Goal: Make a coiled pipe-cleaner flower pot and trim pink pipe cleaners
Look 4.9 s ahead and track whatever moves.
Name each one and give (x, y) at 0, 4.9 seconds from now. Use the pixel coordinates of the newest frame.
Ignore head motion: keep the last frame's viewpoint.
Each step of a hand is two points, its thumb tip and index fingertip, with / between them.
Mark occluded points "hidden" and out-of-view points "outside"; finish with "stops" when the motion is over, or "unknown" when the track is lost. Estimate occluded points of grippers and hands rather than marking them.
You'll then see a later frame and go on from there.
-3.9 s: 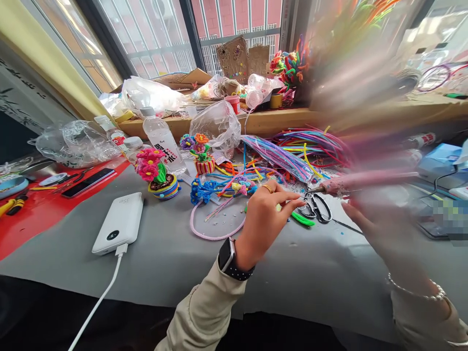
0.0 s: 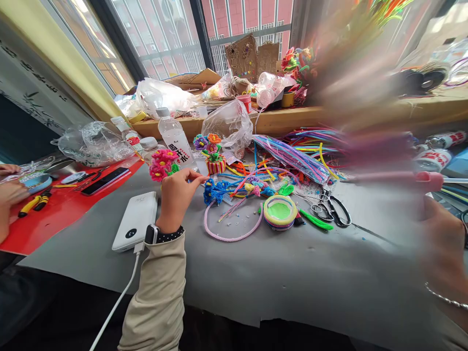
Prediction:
pink hot glue gun: (417, 188) (393, 182)
left hand: (205, 177)/(201, 179) (348, 204)/(337, 198)
right hand: (381, 203)/(413, 214) (379, 207)/(391, 212)

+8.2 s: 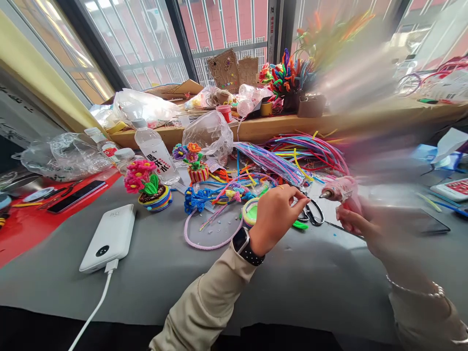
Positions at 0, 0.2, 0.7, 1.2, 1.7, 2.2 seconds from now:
pink hot glue gun: (344, 192) (331, 211) (323, 216) (326, 209) (330, 203) (337, 191)
left hand: (309, 200)/(303, 203) (296, 193)/(292, 197) (208, 168)/(207, 173) (206, 187)/(203, 197) (171, 225)/(163, 249) (156, 237)/(144, 247)
right hand: (336, 211)/(340, 214) (333, 228)/(335, 231) (326, 230)/(337, 233) (327, 223)/(349, 229) (331, 219)/(351, 226) (342, 210)/(349, 217)

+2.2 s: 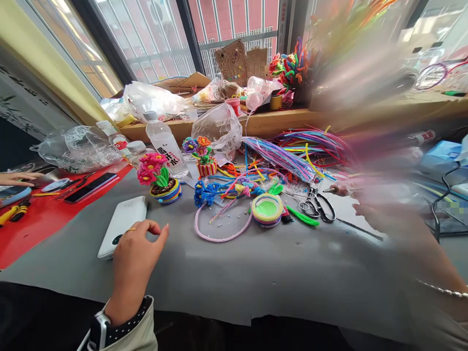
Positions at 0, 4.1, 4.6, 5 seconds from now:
pink hot glue gun: (351, 187) (340, 184) stops
left hand: (168, 228)/(157, 236) (227, 188)/(222, 197) (213, 215)/(222, 211) (219, 208)/(221, 202)
right hand: (355, 206)/(362, 214) (347, 205)/(360, 213) (338, 203)/(362, 216) (340, 202)/(365, 216)

